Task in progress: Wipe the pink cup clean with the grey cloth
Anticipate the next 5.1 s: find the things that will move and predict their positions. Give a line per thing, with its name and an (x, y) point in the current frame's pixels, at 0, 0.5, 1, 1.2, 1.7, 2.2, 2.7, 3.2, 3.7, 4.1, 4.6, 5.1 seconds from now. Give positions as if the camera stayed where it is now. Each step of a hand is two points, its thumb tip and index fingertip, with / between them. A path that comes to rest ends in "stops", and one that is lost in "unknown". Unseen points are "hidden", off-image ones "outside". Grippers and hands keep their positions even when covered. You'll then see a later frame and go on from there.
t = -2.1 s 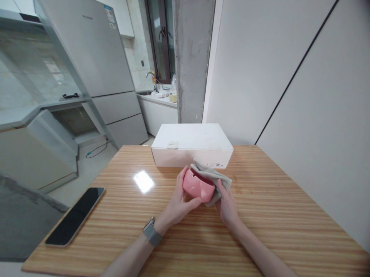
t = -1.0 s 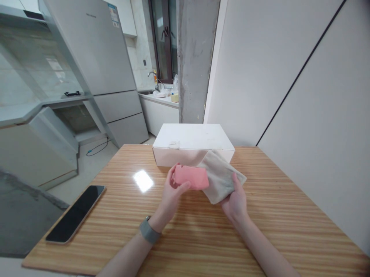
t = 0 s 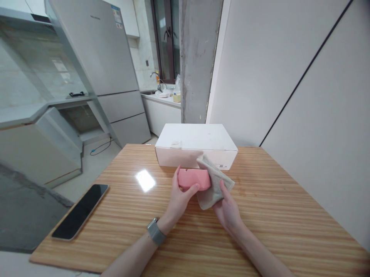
pink faceted cup: (194, 179) (199, 180) (199, 183) (198, 183) (200, 182) (198, 185) (193, 182) (202, 180) (199, 184) (195, 183) (198, 181) (195, 184)
grey cloth: (214, 183) (219, 182) (218, 182) (218, 182) (220, 180) (217, 183) (215, 182) (223, 179) (219, 181) (216, 182) (217, 180) (215, 182)
left hand: (197, 183)/(180, 165) (190, 181)/(193, 170) (198, 188)/(188, 168) (200, 189)/(187, 166) (189, 180)/(187, 166) (190, 183)/(191, 167) (191, 180)/(185, 168) (189, 178)/(190, 167) (193, 182)/(191, 172) (194, 183)/(186, 165) (187, 177)/(188, 166) (193, 183)/(189, 169)
right hand: (220, 178)/(210, 173) (225, 176)/(216, 172) (222, 176)/(212, 172) (223, 177)/(212, 172) (224, 177)/(217, 171) (222, 176)/(210, 172) (219, 181)/(212, 175) (230, 175)/(222, 171) (225, 177)/(216, 173) (221, 179)/(214, 174) (223, 176)/(214, 171) (220, 178)/(211, 174)

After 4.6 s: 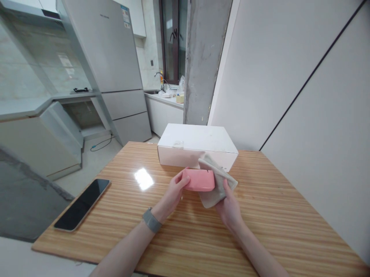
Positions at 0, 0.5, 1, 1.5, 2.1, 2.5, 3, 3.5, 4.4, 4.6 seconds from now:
pink faceted cup: (199, 180) (196, 183) (202, 184) (198, 184) (193, 183) (200, 184) (197, 185) (195, 184) (199, 188) (202, 188)
left hand: (189, 176)/(190, 166) (194, 182)/(191, 168) (192, 179)/(189, 168) (192, 180)/(193, 169) (197, 183)/(186, 166) (190, 182)/(187, 168) (193, 183)/(189, 169) (196, 184)/(186, 169) (193, 182)/(191, 169) (193, 183)/(195, 170)

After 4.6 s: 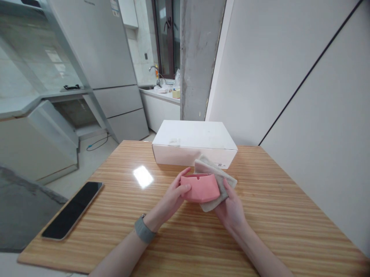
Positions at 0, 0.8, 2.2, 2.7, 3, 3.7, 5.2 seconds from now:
grey cloth: (218, 182) (216, 182) (217, 180) (219, 177) (217, 178) (216, 173) (214, 175)

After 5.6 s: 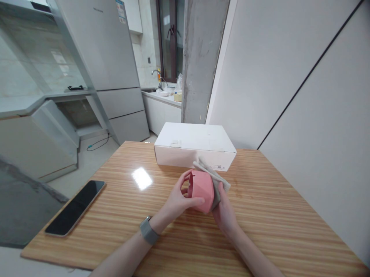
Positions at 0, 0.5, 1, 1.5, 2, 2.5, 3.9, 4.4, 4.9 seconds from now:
left hand: (205, 201)/(195, 171) (206, 208)/(196, 172) (208, 208)/(195, 171) (195, 184)/(195, 173) (210, 213)/(194, 170) (201, 193)/(191, 172) (207, 204)/(193, 173) (204, 196)/(191, 174) (200, 193)/(191, 173)
right hand: (219, 180)/(206, 175) (219, 180)/(207, 174) (223, 179)/(209, 174) (213, 190)/(207, 175) (224, 181)/(210, 174) (216, 187)/(209, 175) (220, 182)/(209, 175) (221, 182)/(209, 177) (216, 184)/(208, 176)

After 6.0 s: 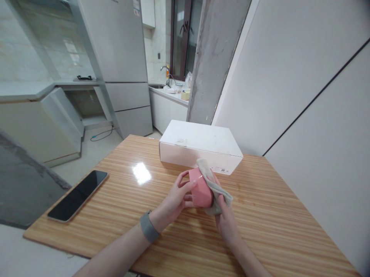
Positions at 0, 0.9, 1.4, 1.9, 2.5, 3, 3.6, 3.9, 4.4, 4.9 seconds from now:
pink faceted cup: (201, 189) (198, 186) (198, 182) (205, 191) (198, 185) (198, 183) (203, 181) (200, 183) (199, 184) (192, 176)
grey cloth: (214, 188) (214, 190) (218, 190) (222, 185) (217, 190) (218, 191) (216, 195) (215, 199) (213, 204) (221, 228)
left hand: (196, 182)/(192, 173) (198, 184)/(195, 174) (195, 181)/(195, 173) (199, 186)/(203, 178) (206, 194)/(190, 171) (206, 197)/(188, 165) (206, 196)/(190, 164) (209, 203)/(194, 165) (204, 203)/(195, 165) (196, 187)/(185, 162)
right hand: (217, 191)/(212, 180) (217, 194)/(209, 181) (228, 188)/(217, 178) (228, 180)/(215, 175) (224, 183)/(212, 177) (224, 181)/(213, 176) (223, 182)/(214, 176) (220, 181)/(211, 178) (219, 181)/(210, 181) (219, 201)/(215, 198)

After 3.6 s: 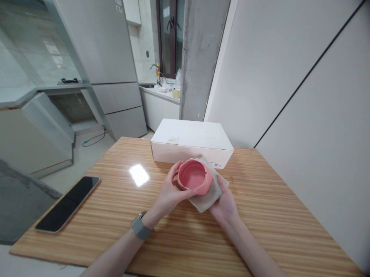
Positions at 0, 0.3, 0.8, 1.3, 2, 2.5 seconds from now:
pink faceted cup: (195, 177) (192, 179) (191, 180) (184, 173) (193, 180) (229, 189)
grey cloth: (209, 189) (208, 193) (207, 198) (215, 221) (246, 235) (268, 241)
left hand: (198, 192)/(182, 162) (201, 198)/(186, 162) (196, 198)/(186, 162) (188, 183)/(177, 160) (196, 191)/(186, 166) (241, 211)/(224, 171)
right hand: (215, 176)/(207, 171) (212, 176)/(203, 173) (212, 175)/(203, 176) (212, 194)/(208, 192) (252, 213)/(263, 223) (270, 216)/(280, 223)

